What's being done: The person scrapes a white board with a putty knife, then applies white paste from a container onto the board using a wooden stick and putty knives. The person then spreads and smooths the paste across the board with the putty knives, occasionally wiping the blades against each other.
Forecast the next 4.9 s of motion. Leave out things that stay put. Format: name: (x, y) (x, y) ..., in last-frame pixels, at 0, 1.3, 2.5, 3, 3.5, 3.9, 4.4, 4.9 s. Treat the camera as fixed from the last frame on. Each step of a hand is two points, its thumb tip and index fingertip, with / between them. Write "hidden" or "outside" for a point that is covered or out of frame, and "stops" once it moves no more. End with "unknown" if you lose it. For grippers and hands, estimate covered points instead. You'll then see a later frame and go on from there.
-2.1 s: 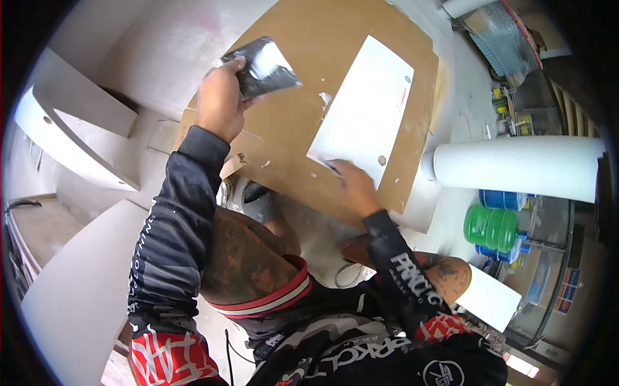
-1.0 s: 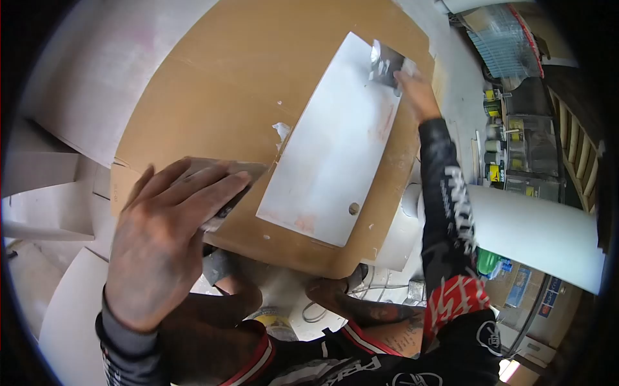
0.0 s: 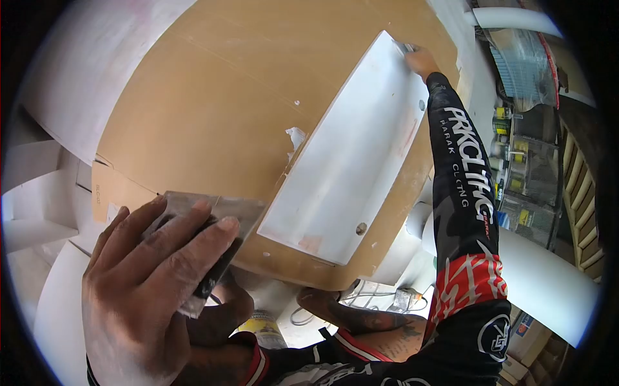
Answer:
wide metal putty blade: (211, 241) (282, 338) (257, 252) (259, 263) (301, 319) (318, 327) (335, 381) (60, 213)
small metal putty blade: (406, 49) (381, 353) (406, 66) (418, 64) (390, 110) (323, 226) (404, 358) (427, 90)
left hand: (174, 285)/(214, 222) (248, 337)/(265, 318) (248, 289)/(278, 250) (254, 301)/(282, 259) (248, 339)/(312, 305) (301, 345)/(323, 309) outside/(332, 362) (50, 278)/(18, 206)
right hand: (408, 54)/(404, 41) (362, 362)/(381, 353) (408, 74)/(406, 56) (417, 64)/(416, 65) (398, 124)/(384, 105) (333, 238)/(327, 221) (386, 367)/(410, 360) (421, 99)/(423, 79)

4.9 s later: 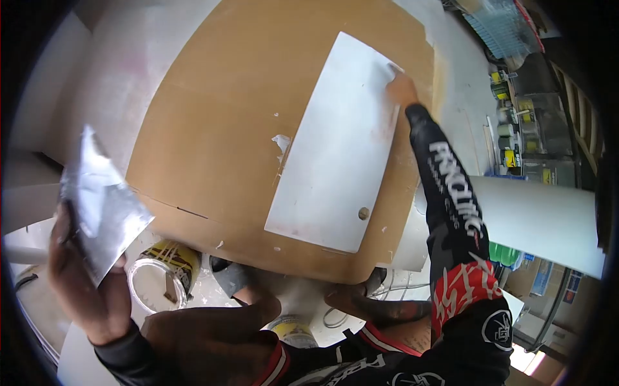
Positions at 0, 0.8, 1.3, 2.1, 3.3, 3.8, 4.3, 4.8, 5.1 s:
wide metal putty blade: (102, 205) (162, 211) (266, 311) (290, 277) (284, 239) (283, 247) (208, 294) (226, 352) (122, 351)
small metal putty blade: (395, 71) (341, 135) (334, 293) (439, 126) (391, 56) (379, 74) (339, 189) (332, 319) (229, 332)
left hand: (90, 242)/(68, 202) (91, 228)/(111, 182) (230, 310)/(247, 293) (274, 301)/(302, 275) (301, 279)/(298, 240) (293, 295)/(292, 248) (227, 307)/(232, 280) (192, 355)/(204, 329) (96, 354)/(98, 334)
right hand: (392, 82)/(389, 63) (356, 148)/(338, 132) (337, 304)/(330, 283) (461, 140)/(450, 126) (394, 63)/(391, 55) (390, 84)/(377, 73) (351, 202)/(341, 183) (329, 335)/(329, 319) (253, 335)/(220, 330)

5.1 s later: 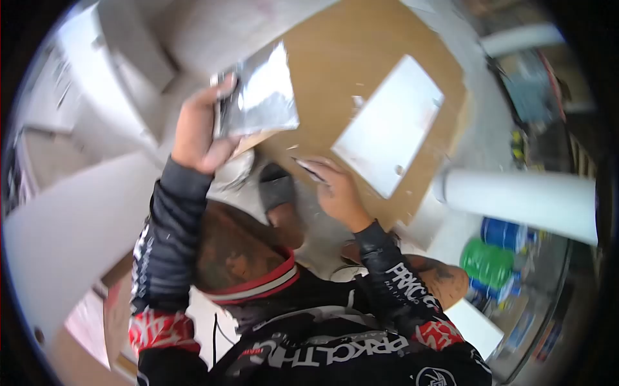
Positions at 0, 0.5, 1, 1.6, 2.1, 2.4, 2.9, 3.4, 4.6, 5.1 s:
wide metal putty blade: (257, 95) (183, 158) (214, 162) (187, 142) (356, 167) (377, 166) (369, 131) (372, 130) (377, 114) (368, 121)
small metal putty blade: (309, 171) (246, 171) (238, 234) (246, 182) (364, 216) (455, 129) (438, 86) (441, 89) (408, 135) (373, 184)
wooden stick: (250, 143) (247, 127) (203, 140) (252, 131) (258, 130) stops
left hand: (227, 79)/(248, 73) (179, 143)/(181, 147) (202, 152)/(208, 152) (182, 145)/(186, 144) (334, 201)/(367, 190) (354, 178)/(385, 168) (366, 148)/(377, 128) (378, 150)/(376, 126) (378, 116)/(373, 112) (363, 113)/(355, 120)
right hand: (325, 183)/(306, 162) (242, 124)/(244, 124) (182, 141)/(193, 130) (241, 152)/(248, 162) (373, 180)/(362, 174) (463, 140)/(460, 134) (444, 93)/(439, 83) (442, 93)/(441, 88) (411, 143)/(409, 133) (376, 196)/(378, 179)

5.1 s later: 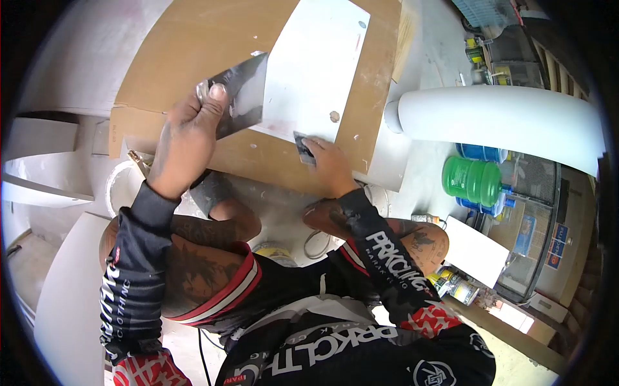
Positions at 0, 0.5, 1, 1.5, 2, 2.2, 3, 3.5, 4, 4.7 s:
wide metal putty blade: (237, 95) (254, 94) (163, 47) (215, 31) (243, 85) (290, 146) (265, 150) (265, 148) (265, 148) (270, 146)
small metal putty blade: (305, 149) (308, 109) (364, 6) (329, 45) (311, 158) (339, 183) (338, 125) (333, 111) (313, 151) (335, 129)
left hand: (221, 90)/(223, 100) (232, 73)/(247, 74) (127, 36)/(148, 27) (174, 17)/(191, 16) (218, 68)/(233, 65) (271, 121)/(283, 122) (248, 157)/(265, 140) (246, 158)/(263, 139) (245, 160)/(263, 141) (253, 155)/(269, 138)
right hand: (312, 161)/(308, 141) (307, 141)/(293, 106) (363, 12)/(364, 4) (340, 54)/(328, 42) (321, 174)/(309, 150) (341, 193)/(334, 157) (349, 136)/(345, 120) (340, 119)/(331, 103) (324, 161)/(314, 145) (346, 144)/(335, 127)

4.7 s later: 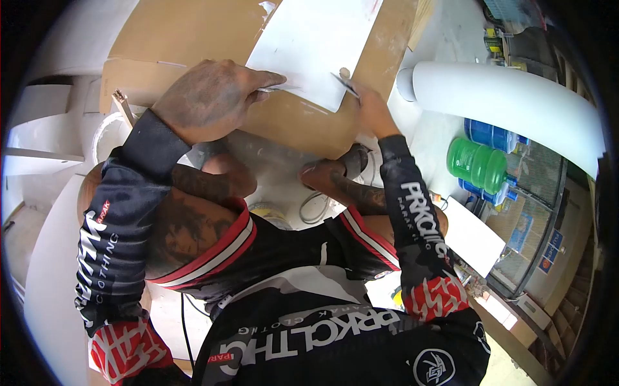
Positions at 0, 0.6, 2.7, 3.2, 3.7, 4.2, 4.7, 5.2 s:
wide metal putty blade: (273, 89) (302, 114) (308, 81) (353, 45) (292, 48) (297, 40) (297, 52) (302, 60)
small metal putty blade: (345, 85) (387, 147) (376, 123) (376, 74) outside outside (356, 20) (353, 60)
left hand: (252, 97)/(272, 80) (292, 88)/(290, 87) (293, 80)/(299, 66) (311, 73)/(371, 50) (270, 65)/(299, 43) (270, 57)/(303, 36) (268, 65)/(303, 45) (264, 80)/(309, 50)
right hand: (356, 102)/(345, 83) (373, 165)/(386, 124) (370, 142)/(370, 96) (402, 76)/(384, 59) outside outside (366, 31)/(357, 18) (365, 66)/(351, 45)

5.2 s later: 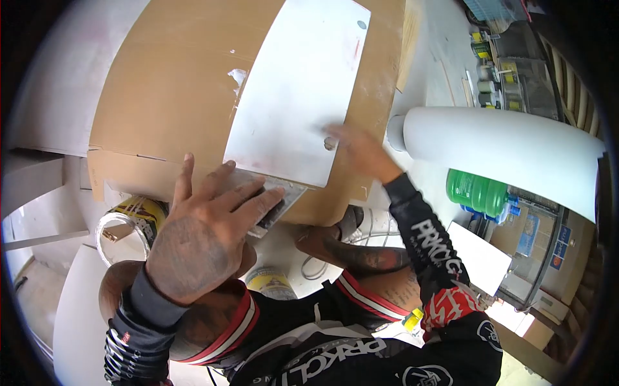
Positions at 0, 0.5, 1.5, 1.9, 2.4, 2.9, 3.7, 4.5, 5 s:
wide metal putty blade: (269, 201) (256, 175) (302, 191) (266, 169) (272, 164) (279, 168) (285, 167) (205, 106) (270, 137)
small metal putty blade: (335, 134) (358, 28) (337, 224) (398, 77) (362, 31) (364, 31) (343, 118) (363, 54) (345, 117)
left hand: (235, 230)/(274, 189) (226, 204)/(258, 160) (278, 213)/(279, 175) (246, 198)/(281, 162) (268, 204)/(278, 158) (273, 205)/(283, 163) (276, 185)/(287, 161) (160, 89)/(190, 68) (248, 110)/(254, 94)
right hand: (348, 138)/(332, 117) (360, 36)/(356, 31) (345, 230)/(340, 204) (417, 91)/(410, 81) (372, 40)/(365, 32) (373, 37)/(366, 28) (354, 130)/(346, 110) (370, 79)/(361, 54) (348, 131)/(344, 113)

